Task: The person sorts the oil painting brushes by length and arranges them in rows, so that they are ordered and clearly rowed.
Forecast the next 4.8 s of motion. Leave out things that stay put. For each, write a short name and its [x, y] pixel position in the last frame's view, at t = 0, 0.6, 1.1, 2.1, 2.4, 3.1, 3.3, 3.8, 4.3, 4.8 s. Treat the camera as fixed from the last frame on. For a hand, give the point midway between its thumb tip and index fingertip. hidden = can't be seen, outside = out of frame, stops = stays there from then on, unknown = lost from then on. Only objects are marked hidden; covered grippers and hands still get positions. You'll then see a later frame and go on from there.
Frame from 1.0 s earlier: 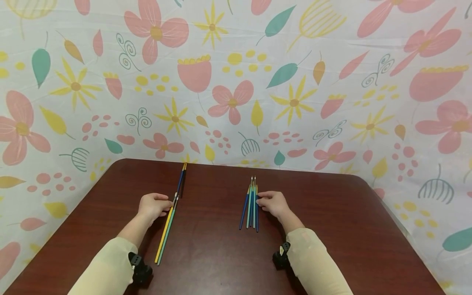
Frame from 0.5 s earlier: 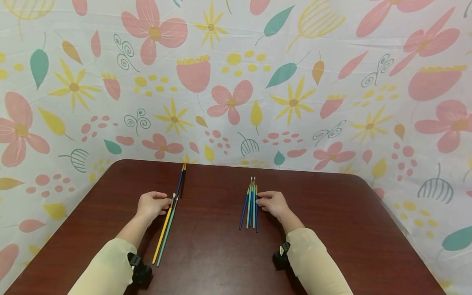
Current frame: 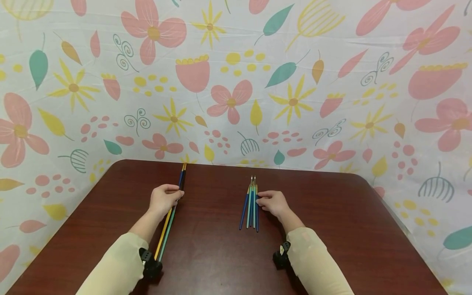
short blue paintbrush: [244, 209] [244, 209] [244, 209] [244, 209] [246, 210] [245, 210] [245, 210] [242, 207] [233, 203] [225, 199]
left hand: [189, 190] [219, 188] [241, 185] [255, 185] [258, 187] [259, 189] [259, 189] [254, 186] [244, 182] [233, 178]

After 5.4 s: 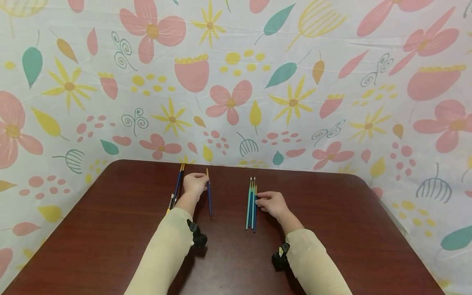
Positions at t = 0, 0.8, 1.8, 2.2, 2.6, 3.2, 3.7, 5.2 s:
short blue paintbrush: [209, 193] [184, 187] [170, 182] [174, 181] [179, 181] stops
left hand: [215, 176] [190, 170] [176, 167] [181, 170] [181, 171] [182, 172] [188, 170] [234, 181]

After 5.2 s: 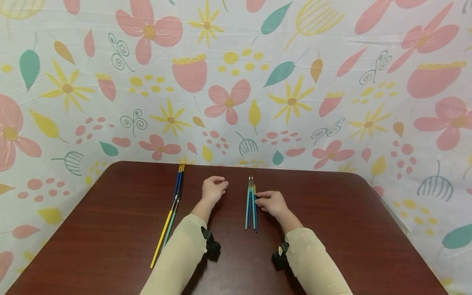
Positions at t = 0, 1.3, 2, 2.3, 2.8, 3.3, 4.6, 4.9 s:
long mint-green paintbrush: [248, 204] [248, 205] [245, 204] [245, 207] [247, 208] [245, 208] [216, 212] [207, 212]
left hand: [234, 181] [255, 180] [258, 185] [257, 185] [256, 185] [253, 185] [225, 186] [215, 185]

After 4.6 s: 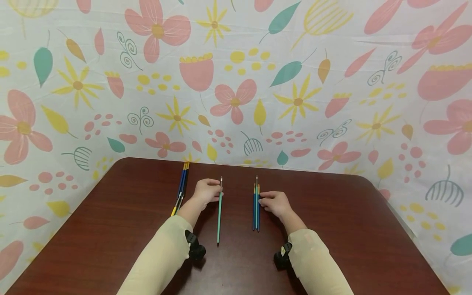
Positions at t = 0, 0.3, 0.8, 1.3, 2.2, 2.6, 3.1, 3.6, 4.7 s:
long mint-green paintbrush: [220, 211] [211, 210] [191, 212] [176, 213] [163, 220] [167, 225] stops
left hand: [229, 185] [219, 183] [197, 182] [181, 183] [177, 193] [180, 197] [180, 199] [181, 194] [210, 181]

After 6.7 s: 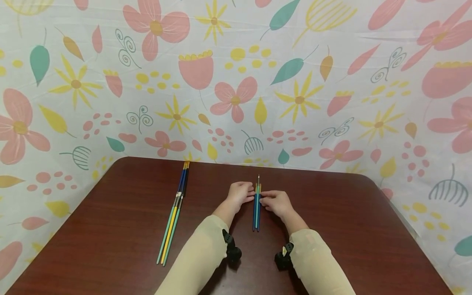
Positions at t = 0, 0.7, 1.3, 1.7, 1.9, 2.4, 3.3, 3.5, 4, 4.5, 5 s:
short blue paintbrush: [255, 208] [253, 211] [249, 210] [250, 208] [248, 207] [241, 204] [222, 194] [218, 192] [208, 190] [193, 187] [181, 180]
left hand: [259, 183] [266, 191] [263, 188] [260, 186] [258, 185] [249, 183] [229, 176] [225, 174] [214, 171] [197, 169] [186, 166]

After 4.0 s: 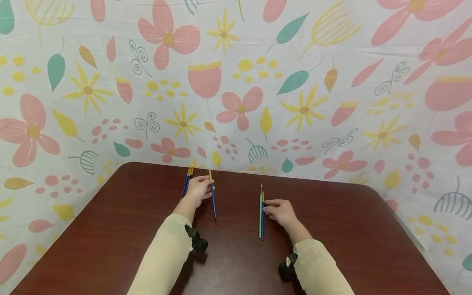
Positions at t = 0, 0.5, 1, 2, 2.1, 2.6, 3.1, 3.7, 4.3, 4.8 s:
long yellow paintbrush: [180, 228] [180, 228] [180, 228] [180, 228] [180, 228] [180, 225] [182, 227] [190, 229] [195, 244] [195, 244]
long mint-green paintbrush: [184, 231] [184, 231] [184, 231] [184, 231] [184, 231] [181, 230] [181, 234] [188, 231] [187, 257] [187, 257]
long mint-green paintbrush: hidden hidden hidden hidden hidden [167, 202] [164, 213] [162, 224] [159, 241] [159, 241]
short blue paintbrush: [213, 196] [199, 192] [187, 185] [180, 183] [181, 183] [186, 182] stops
left hand: [218, 177] [202, 175] [191, 172] [187, 176] [187, 176] [183, 175] [180, 177] [191, 176] [205, 173] [223, 177]

